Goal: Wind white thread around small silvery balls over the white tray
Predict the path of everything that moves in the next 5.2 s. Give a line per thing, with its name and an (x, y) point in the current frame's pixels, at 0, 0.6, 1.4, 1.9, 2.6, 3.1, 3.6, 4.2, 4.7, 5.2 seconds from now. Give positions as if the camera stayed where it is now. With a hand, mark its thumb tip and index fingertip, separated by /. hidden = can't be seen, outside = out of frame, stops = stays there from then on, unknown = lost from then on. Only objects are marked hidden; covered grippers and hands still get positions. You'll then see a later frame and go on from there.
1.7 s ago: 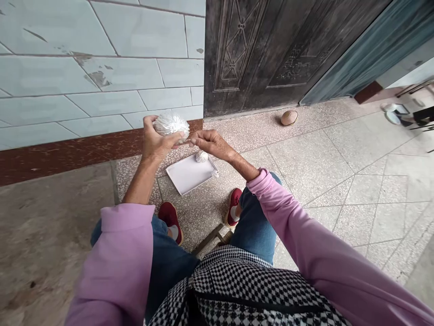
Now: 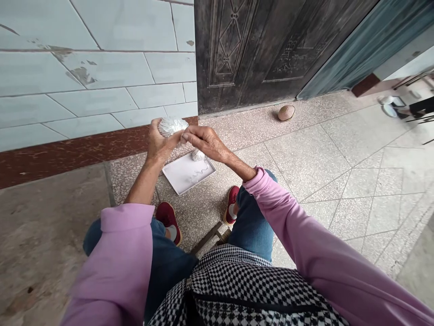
large ball of white thread: (173, 129) (197, 149) (168, 121) (182, 133) (202, 150) (167, 122) (181, 131) (197, 142) (169, 123) (175, 126)
left hand: (187, 132)/(166, 120) (198, 142)/(199, 141) (168, 115)/(164, 114) unknown
right hand: (175, 137)/(185, 147) (181, 121)/(203, 129) (176, 137)/(190, 144) (177, 119)/(198, 132) (185, 118)/(204, 131) (172, 146)/(187, 152) (178, 119)/(201, 130) (185, 114)/(204, 126) (174, 145)/(188, 152) (180, 122)/(201, 133)

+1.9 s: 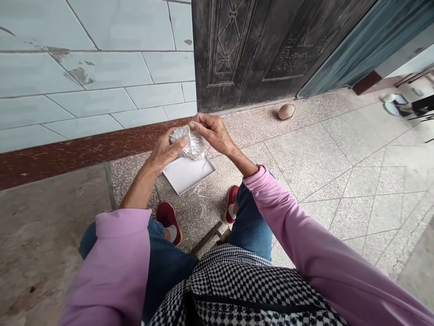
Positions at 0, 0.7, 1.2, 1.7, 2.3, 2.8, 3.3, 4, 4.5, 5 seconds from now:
large ball of white thread: (181, 133) (201, 150) (165, 122) (179, 131) (196, 142) (167, 123) (173, 126) (184, 132) (169, 125) (190, 144)
right hand: (174, 119)/(196, 132) (183, 118)/(203, 131) (170, 146)/(186, 152) (176, 119)/(199, 130) (183, 114)/(203, 126) (173, 145)/(186, 152) (178, 122)/(199, 133) (183, 113)/(200, 128) (167, 147)/(184, 152) (175, 128)/(198, 136)

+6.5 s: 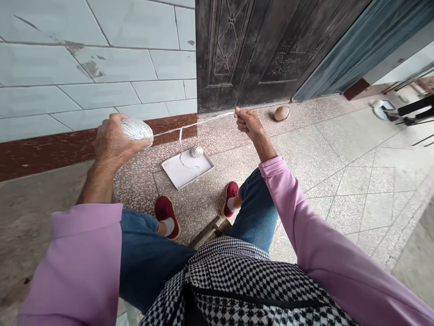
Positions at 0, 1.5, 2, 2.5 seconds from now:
right hand: (223, 100)/(239, 115) (128, 158)/(148, 163) (137, 164)/(145, 160) (172, 145)/(180, 157)

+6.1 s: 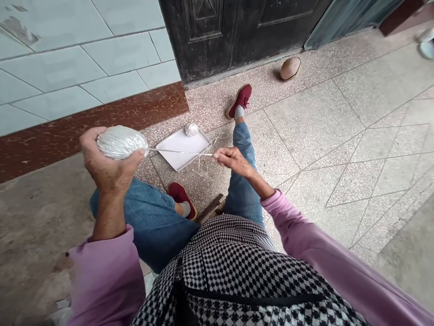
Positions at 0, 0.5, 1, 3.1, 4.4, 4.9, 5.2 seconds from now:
large ball of white thread: (122, 144) hidden hidden (146, 92) (153, 76) (175, 100) (177, 100)
right hand: (210, 152)/(213, 164) (328, 142)/(337, 152) (335, 147)/(352, 155) (190, 70)/(208, 88) (182, 113)/(189, 120) (170, 95)/(188, 105) (182, 79)/(199, 92)

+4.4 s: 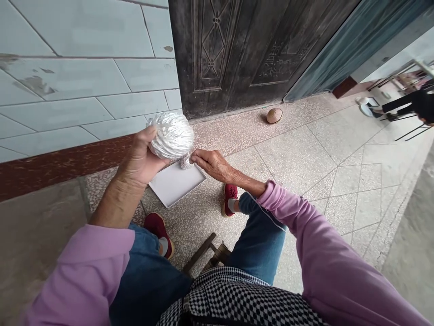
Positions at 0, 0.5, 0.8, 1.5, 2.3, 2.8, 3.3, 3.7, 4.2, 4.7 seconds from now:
large ball of white thread: (170, 135) (184, 147) (186, 149) (190, 152) (182, 152) (192, 154) (161, 138) (164, 147) (173, 153) (149, 131)
left hand: (165, 125)/(174, 118) (192, 151)/(182, 137) unknown
right hand: (188, 159)/(194, 166) (184, 151)/(198, 158) (194, 135)/(208, 145) (189, 126)/(204, 142) (183, 130)/(193, 148) (193, 131)/(205, 144) (182, 153)/(189, 160) (164, 148)/(182, 159) (184, 129)/(201, 144) (177, 155)/(187, 162)

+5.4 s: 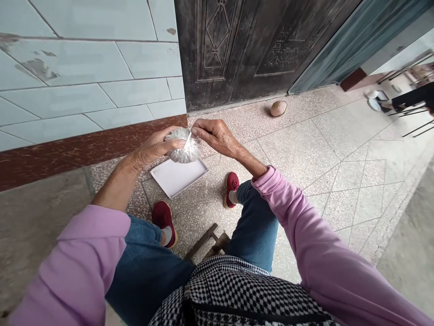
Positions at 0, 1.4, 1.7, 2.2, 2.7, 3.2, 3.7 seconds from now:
large ball of white thread: (184, 146) (173, 175) (181, 166) stops
left hand: (188, 143)/(188, 134) (175, 169)/(166, 178) (182, 160)/(174, 162) (199, 154)/(199, 149) (187, 136)/(186, 141) (181, 135)/(182, 138) (166, 118)/(165, 111)
right hand: (180, 127)/(196, 139) (209, 154)/(210, 160) (196, 149)/(198, 154) (176, 130)/(183, 132) (194, 127)/(199, 128) (196, 129)/(201, 133) (184, 141)/(189, 148)

